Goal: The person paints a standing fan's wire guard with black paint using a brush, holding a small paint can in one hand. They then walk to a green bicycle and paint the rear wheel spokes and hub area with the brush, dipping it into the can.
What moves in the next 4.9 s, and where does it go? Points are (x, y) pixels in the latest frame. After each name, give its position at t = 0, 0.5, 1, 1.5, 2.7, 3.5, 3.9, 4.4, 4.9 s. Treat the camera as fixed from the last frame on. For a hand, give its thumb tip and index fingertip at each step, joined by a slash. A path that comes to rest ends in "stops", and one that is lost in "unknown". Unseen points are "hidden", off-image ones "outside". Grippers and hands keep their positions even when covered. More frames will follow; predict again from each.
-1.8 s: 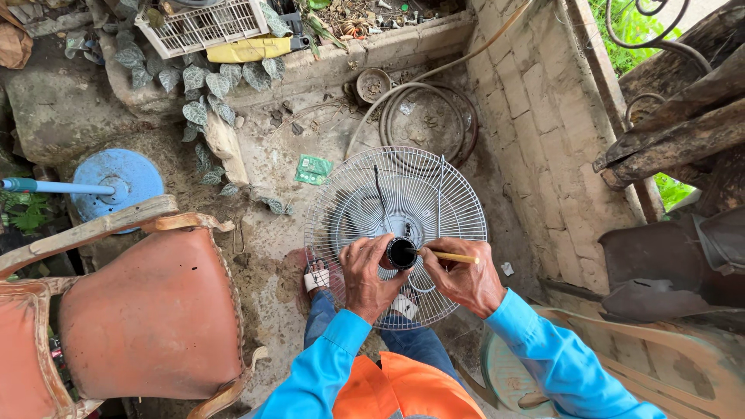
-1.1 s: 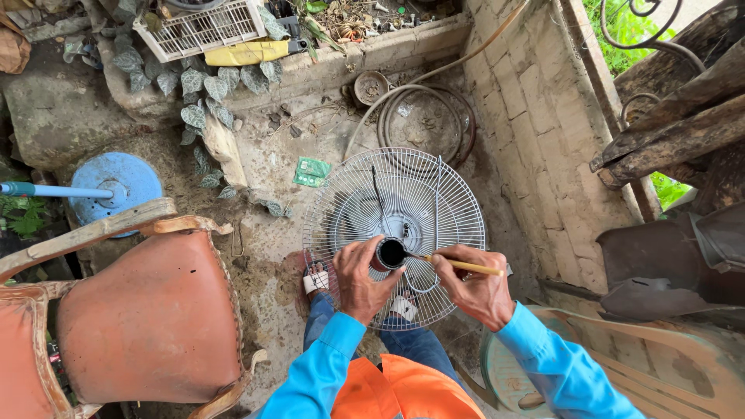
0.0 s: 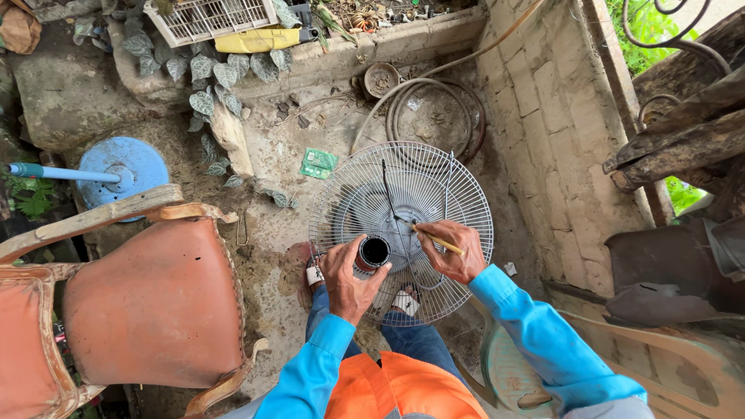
small can of black paint: (372, 254) (373, 253) (374, 253) (374, 253) (395, 255) (409, 259) (404, 258) (374, 258) (374, 258)
wooden-handled paintbrush: (431, 236) (427, 233) (439, 248) (445, 254) (456, 276) (453, 277) (461, 283) (449, 260) (443, 267)
left hand: (388, 267)/(364, 238) (389, 266)/(364, 237) (390, 267)/(366, 237) (391, 268)/(367, 238) (408, 272)/(389, 238) (417, 276)/(403, 240) (415, 275)/(397, 241) (389, 272)/(367, 242) (390, 272)/(368, 242)
right hand: (421, 237)/(417, 227) (418, 235)/(415, 226) (428, 250)/(425, 240) (432, 255)/(428, 247) (440, 278)/(434, 266) (437, 280)/(432, 267) (444, 285)/(439, 273) (438, 259)/(434, 249) (432, 267)/(429, 260)

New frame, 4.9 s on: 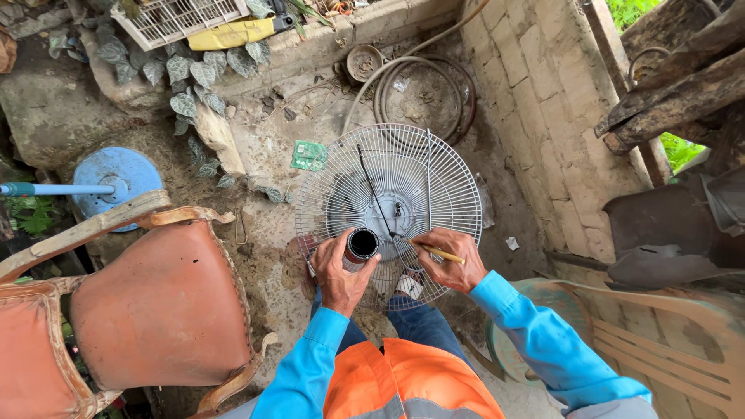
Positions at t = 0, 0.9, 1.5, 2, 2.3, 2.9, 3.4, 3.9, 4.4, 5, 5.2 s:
wooden-handled paintbrush: (428, 248) (436, 262) (443, 276) (440, 260) (440, 253) (445, 260) (446, 264) (451, 272) (454, 271) (427, 235) (409, 214)
right hand: (418, 249)/(414, 242) (423, 262)/(421, 254) (431, 275)/(427, 268) (432, 255)/(427, 250) (433, 247)/(425, 246) (437, 254)/(430, 253) (438, 257)/(430, 258) (443, 262)/(436, 265) (444, 264)/(438, 265) (412, 230)/(412, 217) (396, 211)/(395, 197)

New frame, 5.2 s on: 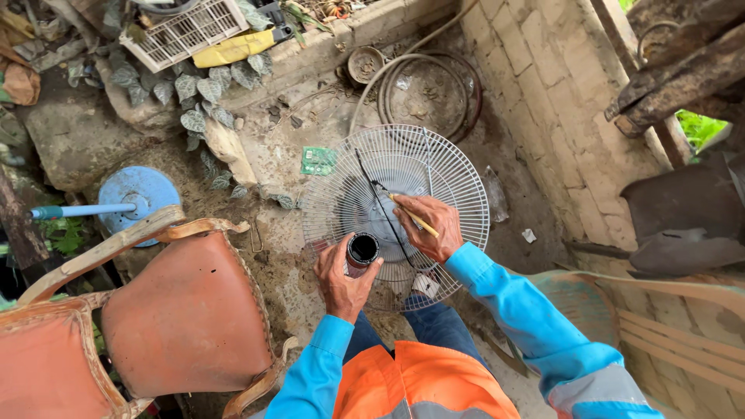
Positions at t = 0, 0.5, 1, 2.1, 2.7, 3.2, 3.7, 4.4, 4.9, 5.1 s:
small can of black paint: (362, 251) (356, 249) (352, 247) (365, 247) (377, 250) (382, 250) (386, 251) (391, 249) (401, 252) (417, 256)
wooden-handled paintbrush: (410, 214) (413, 220) (394, 195) (432, 256) (460, 296) (456, 296) (466, 297) (478, 297) (503, 279) (490, 275)
left hand: (379, 262)/(352, 236) (374, 259)/(347, 234) (371, 258)/(342, 233) (383, 258)/(357, 232) (396, 263)/(369, 235) (400, 263)/(373, 235) (404, 264)/(378, 235) (409, 263)/(384, 235) (418, 266)/(394, 235) (432, 271)/(410, 239)
right hand: (397, 212)/(395, 198) (401, 217)/(399, 206) (383, 193)/(380, 178) (420, 256)/(415, 244) (448, 296)/(441, 283) (448, 298)/(439, 283) (456, 300)/(448, 285) (470, 300)/(459, 285) (486, 282)/(480, 270) (470, 272)/(467, 265)

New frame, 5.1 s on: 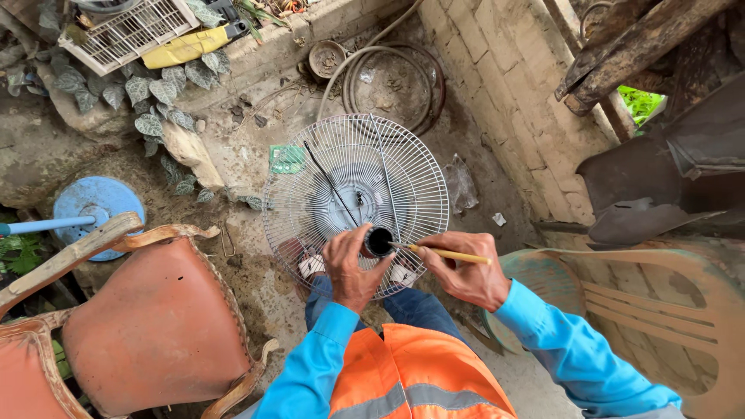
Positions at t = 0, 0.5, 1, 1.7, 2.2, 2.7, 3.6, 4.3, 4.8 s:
small can of black paint: (377, 242) (393, 248) (395, 250) (363, 249) (343, 246) (345, 246) (350, 248) stops
wooden-handled paintbrush: (442, 253) (438, 249) (439, 251) (458, 252) (439, 267) (438, 272) (433, 278) (448, 266) (446, 263)
left hand: (393, 256)/(369, 225) (406, 262)/(385, 229) (407, 263)/(387, 230) (382, 261)/(355, 233) (362, 254)/(333, 230) (363, 256)/(335, 231) stops
right hand: (423, 251)/(421, 244) (418, 249)/(419, 245) (419, 249)/(421, 244) (441, 246)/(436, 240) (427, 264)/(421, 251) (427, 270)/(421, 258) (420, 274)/(416, 264) (434, 261)/(430, 256) (431, 258)/(428, 254)

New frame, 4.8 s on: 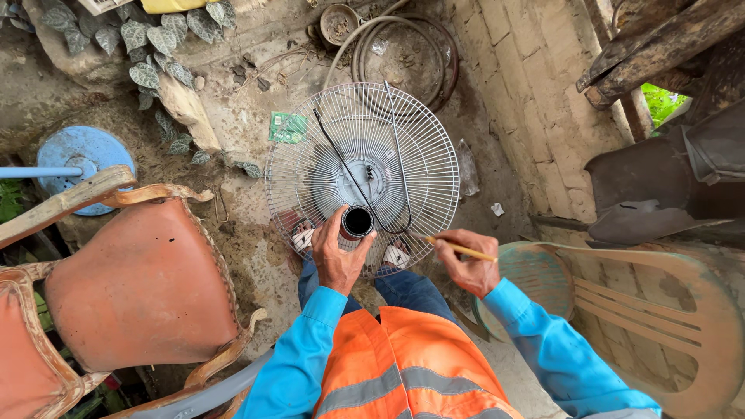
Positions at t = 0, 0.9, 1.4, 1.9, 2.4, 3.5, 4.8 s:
wooden-handled paintbrush: (454, 247) (457, 231) (444, 213) (431, 211) (440, 201) (452, 230) (463, 209)
left hand: (373, 235)/(346, 207) (373, 229)/(344, 203) (367, 226)/(336, 199) (358, 232)/(335, 198) (364, 229)/(340, 197) (366, 224)/(338, 196) (375, 225)/(349, 194)
right hand: (439, 241)/(436, 236) (440, 229)/(437, 223) (427, 215)/(426, 208) (418, 213)/(418, 210) (426, 202)/(425, 197) (438, 228)/(434, 218) (447, 204)/(443, 198)

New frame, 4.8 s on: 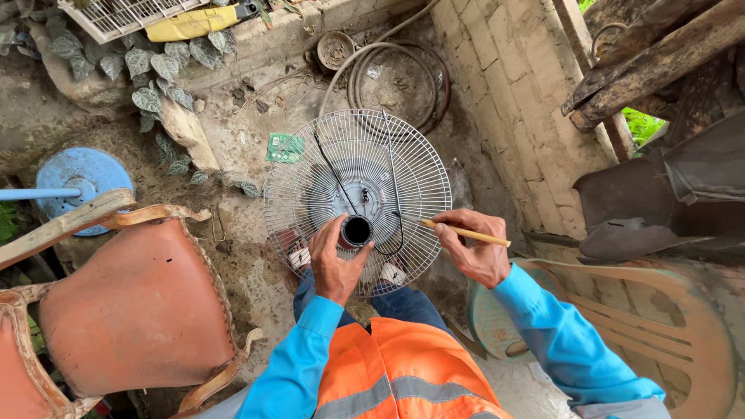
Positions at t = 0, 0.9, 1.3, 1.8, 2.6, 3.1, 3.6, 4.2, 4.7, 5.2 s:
small can of black paint: (355, 233) (389, 241) (380, 237) (328, 231) stops
wooden-handled paintbrush: (454, 230) (429, 242) (440, 244) (435, 172) (418, 142) (422, 151) (420, 162) (423, 158) (424, 157) (421, 126)
left hand: (370, 245)/(345, 215) (401, 255)/(382, 221) (394, 253)/(372, 220) (348, 238)/(318, 215) stops
right hand: (438, 226)/(435, 220) (410, 243)/(412, 237) (423, 243)/(422, 237) (427, 176)/(427, 158) (409, 142)/(403, 128) (414, 151)/(407, 137) (414, 161)/(406, 146) (414, 157)/(405, 141) (416, 154)/(408, 139) (410, 128)/(408, 118)

